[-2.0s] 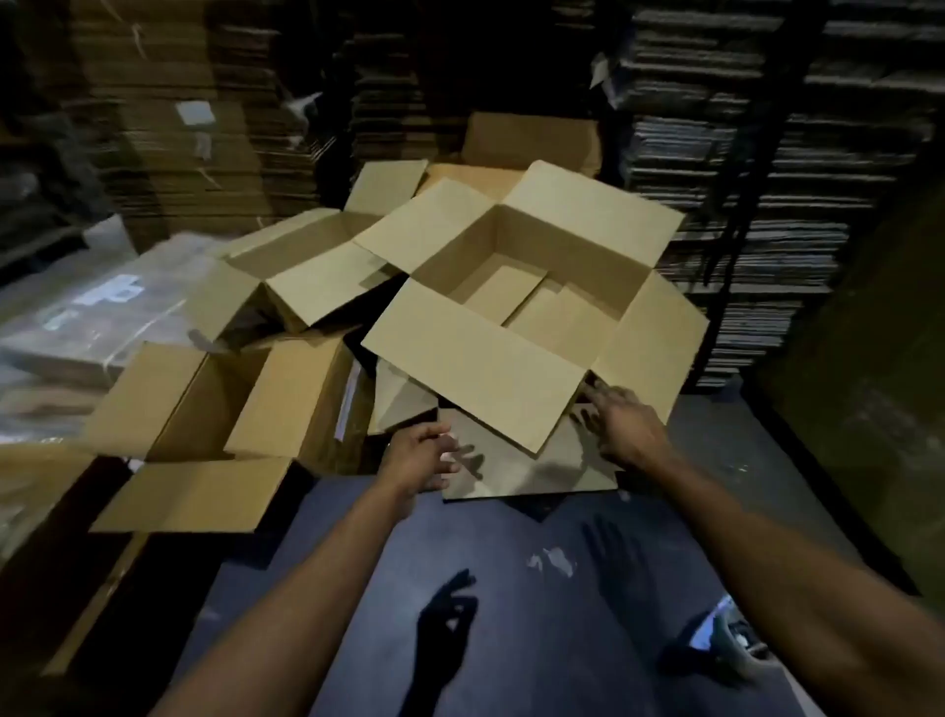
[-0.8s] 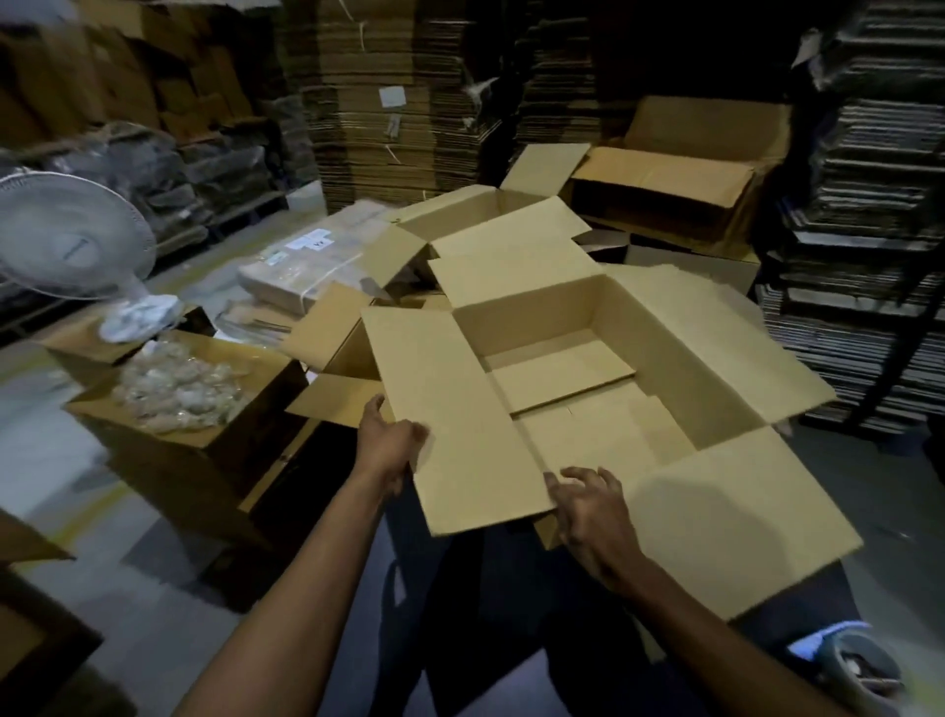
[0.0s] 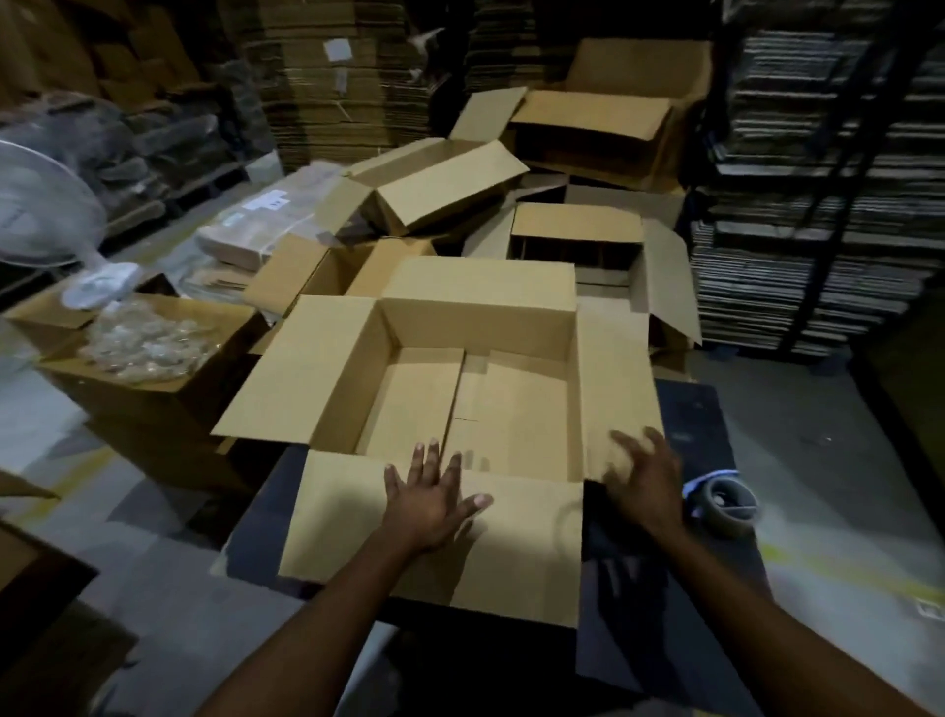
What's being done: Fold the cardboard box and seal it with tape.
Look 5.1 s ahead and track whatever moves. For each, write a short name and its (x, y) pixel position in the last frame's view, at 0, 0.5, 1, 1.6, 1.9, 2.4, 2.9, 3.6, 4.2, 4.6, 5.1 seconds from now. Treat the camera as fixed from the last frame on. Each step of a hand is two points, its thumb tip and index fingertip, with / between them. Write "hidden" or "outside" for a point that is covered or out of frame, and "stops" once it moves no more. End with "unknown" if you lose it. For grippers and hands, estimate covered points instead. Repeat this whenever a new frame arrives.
yellow-brown cardboard box: (465, 429) (456, 428) (421, 426) (444, 420) (424, 416) (434, 378) (420, 396) (397, 376) (444, 372) (501, 378) (488, 393)
blue tape dispenser with clear tape roll: (723, 503) (723, 503) (723, 503) (723, 503) (723, 503) (723, 503) (723, 503) (723, 503) (723, 503) (713, 499) (633, 361)
left hand: (487, 492)/(455, 451) (483, 476)/(454, 441) (308, 419)/(267, 441) (437, 483)/(405, 448) (438, 408)/(432, 442) (440, 398)/(401, 364) (439, 431)/(394, 388) (444, 432)/(432, 377) (530, 427)/(522, 390) (573, 407)/(547, 381) (475, 400)/(447, 364)
right hand: (607, 479)/(614, 435) (594, 415)/(587, 397) (488, 497)/(501, 455) (514, 622)/(498, 514) (507, 499)/(484, 474) (502, 378)/(494, 372) (614, 354)/(591, 371) (484, 471)/(491, 424) (702, 476)/(693, 436) (718, 483)/(715, 478) (648, 369)/(655, 353)

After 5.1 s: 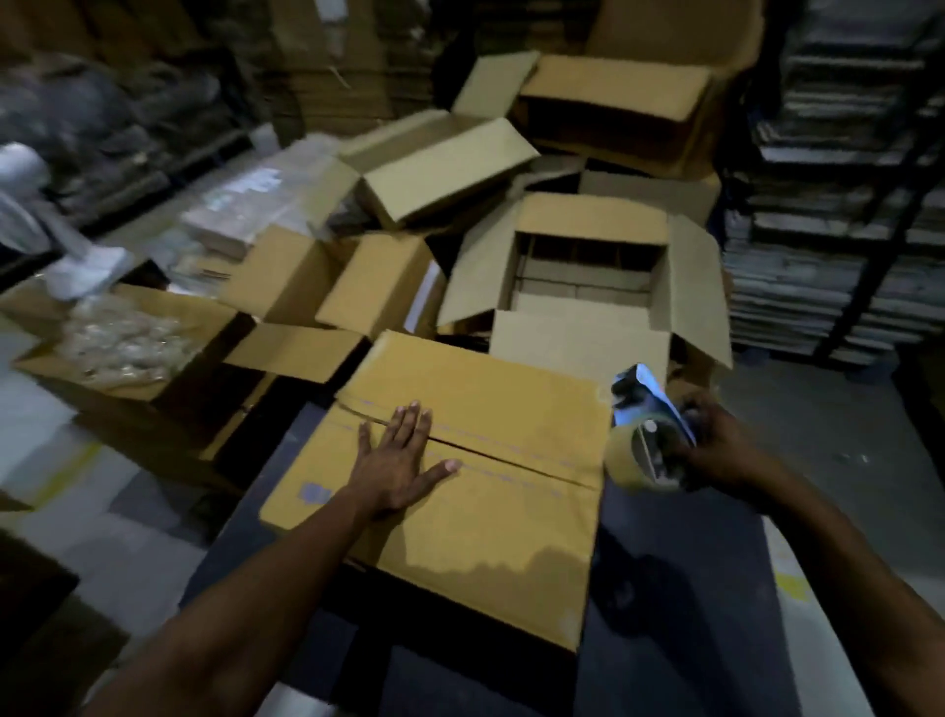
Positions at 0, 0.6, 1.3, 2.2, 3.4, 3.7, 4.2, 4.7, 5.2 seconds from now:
yellow-brown cardboard box: (458, 480) (364, 443) (341, 460) (341, 460) (307, 469) (320, 471) (310, 467) (338, 468) (384, 474)
blue tape dispenser with clear tape roll: (647, 432) (350, 390) (368, 397) (385, 425) (326, 425) (349, 427) (348, 429) (377, 423) (448, 452)
left hand: (452, 460)/(425, 407) (378, 469)/(352, 418) (313, 395)/(324, 408) (304, 409)/(297, 424) (310, 432)/(308, 420) (320, 449)/(328, 433) (331, 445)/(314, 401) (354, 477)/(358, 411) (368, 480)/(363, 412)
right hand: (664, 439)/(674, 418) (374, 429)/(375, 387) (388, 431)/(390, 387) (420, 441)/(395, 398) (306, 443)/(344, 389) (330, 464)/(342, 404) (352, 468)/(351, 399) (404, 436)/(391, 415) (464, 475)/(453, 450)

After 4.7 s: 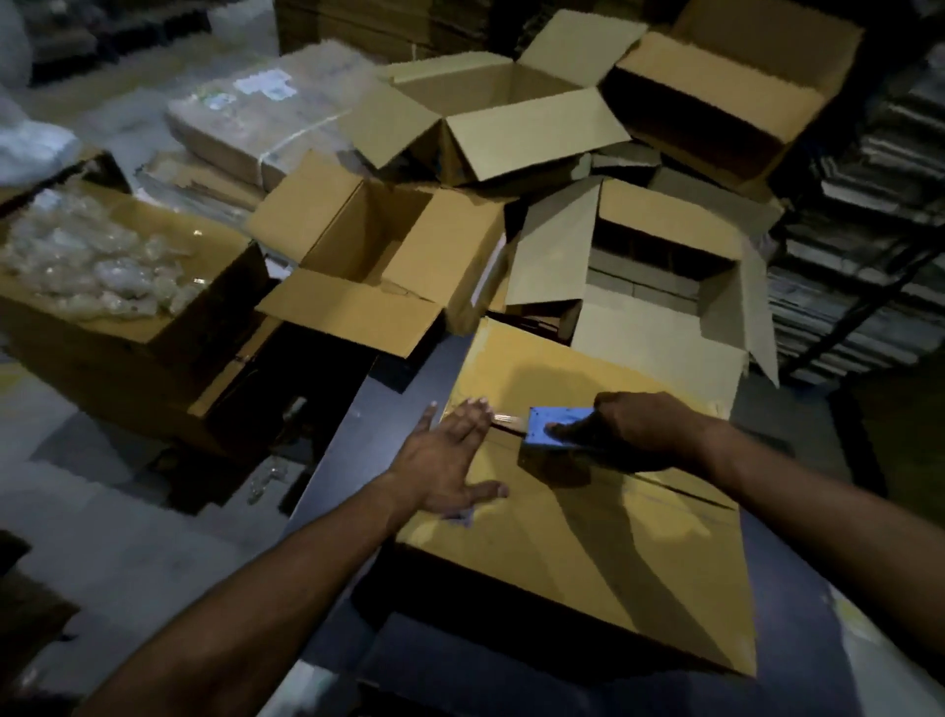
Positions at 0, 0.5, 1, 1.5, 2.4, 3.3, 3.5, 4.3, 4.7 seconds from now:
yellow-brown cardboard box: (576, 495) (686, 521) (714, 527) (707, 522) (727, 513) (799, 533) (789, 544) (911, 603) (923, 622)
blue tape dispenser with clear tape roll: (569, 435) (603, 464) (609, 468) (634, 482) (652, 502) (699, 513) (720, 518) (711, 548) (734, 563)
left hand: (506, 484)/(486, 405) (522, 489)/(498, 408) (544, 489)/(512, 413) (597, 516)/(567, 436) (625, 537)/(615, 462) (712, 577)/(676, 480) (718, 583)/(664, 478) (713, 583)/(694, 493) (709, 585)/(697, 507)
right hand: (581, 449)/(552, 420) (627, 491)/(602, 461) (630, 481)/(598, 448) (674, 492)/(640, 463) (675, 502)/(676, 488) (753, 535)/(703, 497) (785, 539)/(719, 493) (769, 569)/(727, 536) unknown

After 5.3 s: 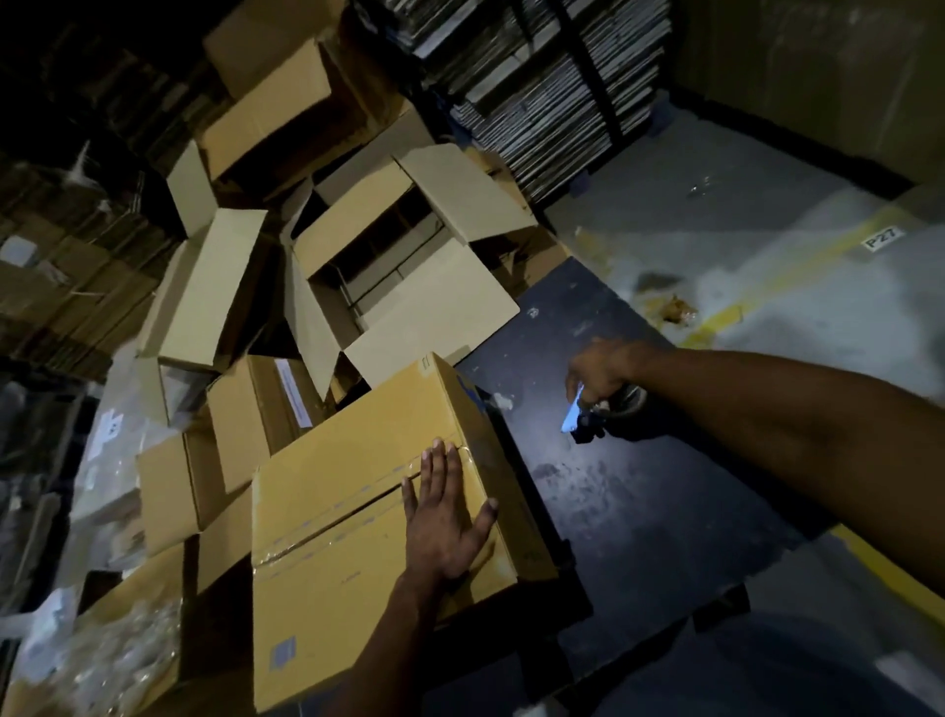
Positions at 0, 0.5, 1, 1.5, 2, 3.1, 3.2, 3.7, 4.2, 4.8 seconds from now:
yellow-brown cardboard box: (384, 525) (391, 522) (393, 520) (368, 524) (328, 531) (320, 542) (326, 546) (368, 533) (371, 510) (366, 510)
blue tape dispenser with clear tape roll: (594, 409) (617, 393) (617, 393) (617, 393) (617, 393) (617, 393) (617, 393) (617, 393) (617, 393) (605, 399)
left hand: (489, 495)/(448, 445) (491, 496)/(451, 446) (491, 495)/(454, 447) (439, 485)/(430, 452) (196, 643)/(183, 627) (255, 584)/(244, 567) (237, 576)/(227, 562) (432, 487)/(387, 459) (424, 613)/(381, 585) (474, 584)/(415, 557)
right hand: (584, 407)/(579, 402) (472, 376)/(476, 382) (459, 414)/(470, 403) (438, 399)/(440, 384) (230, 580)/(223, 576) (276, 539)/(253, 514) (288, 514)/(280, 490) (405, 420)/(413, 365) (451, 470)/(481, 419) (608, 402)/(605, 377)

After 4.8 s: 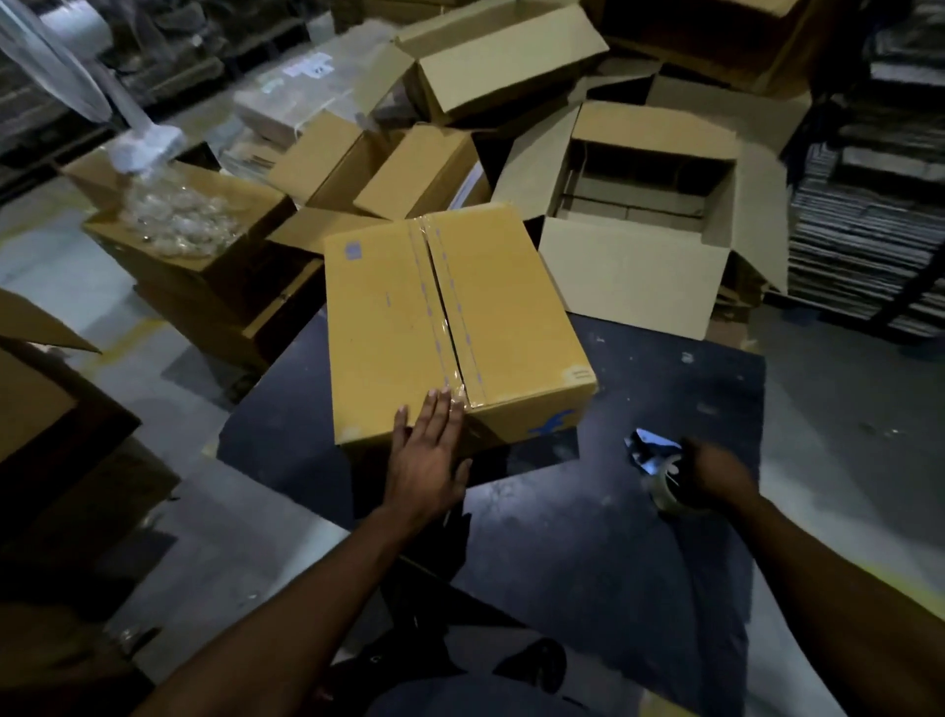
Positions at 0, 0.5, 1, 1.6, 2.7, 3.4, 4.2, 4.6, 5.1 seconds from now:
yellow-brown cardboard box: (450, 333) (449, 336) (449, 336) (449, 336) (441, 334) (438, 336) (414, 336) (417, 337) (426, 346)
blue tape dispenser with clear tape roll: (664, 470) (590, 475) (488, 417) (427, 409) (413, 415) (471, 411) (498, 408) (572, 394) (602, 386)
left hand: (466, 459)/(453, 398) (504, 439)/(537, 491) (429, 399)/(446, 416) (307, 439)/(321, 453) (337, 440)/(342, 463) (375, 449)/(378, 417) (449, 441)/(457, 408) (447, 460)/(453, 420) (483, 437)/(507, 408)
right hand: (672, 476)/(685, 460) (600, 473)/(604, 458) (496, 445)/(473, 381) (430, 422)/(394, 401) (408, 419)/(376, 413) (473, 408)/(449, 390) (509, 398)/(473, 391) (596, 393)/(560, 375) (624, 389)/(589, 369)

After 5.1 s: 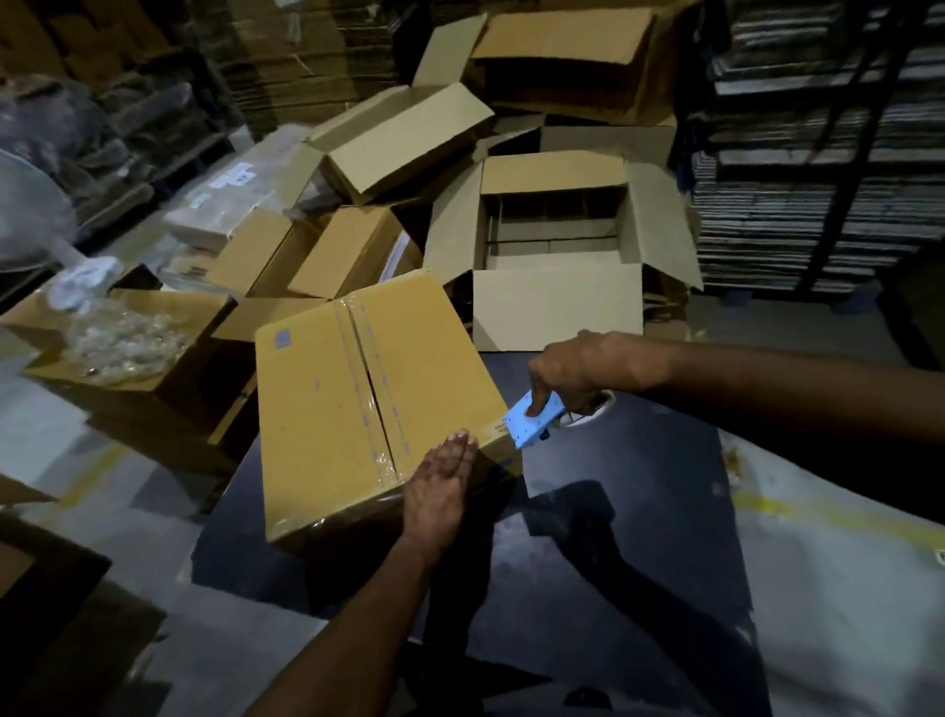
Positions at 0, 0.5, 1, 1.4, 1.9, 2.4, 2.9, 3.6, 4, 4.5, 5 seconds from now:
yellow-brown cardboard box: (381, 414) (390, 413) (426, 405) (458, 388) (467, 389) (432, 406) (421, 419) (442, 384) (436, 369) (422, 380) (416, 401)
blue tape dispenser with clear tape roll: (549, 414) (580, 426) (588, 460) (609, 467) (629, 454) stops
left hand: (452, 490)/(471, 455) (480, 493)/(469, 447) (473, 456)/(485, 426) (507, 419)/(515, 412) (504, 422)/(514, 410) (504, 399)/(494, 383) (498, 337)/(490, 331) (510, 307)/(508, 313) (506, 305)/(507, 312) (502, 308)/(505, 312) (498, 318)/(498, 304)
right hand: (565, 413)/(532, 401) (596, 429)/(572, 417) (581, 451)/(564, 420) (632, 472)/(614, 460) (526, 506)/(529, 447) (548, 477)/(559, 422) (531, 386)/(536, 347) (515, 389)/(507, 356) (515, 306)/(516, 311) (529, 330)/(528, 326) (523, 356)/(523, 347)

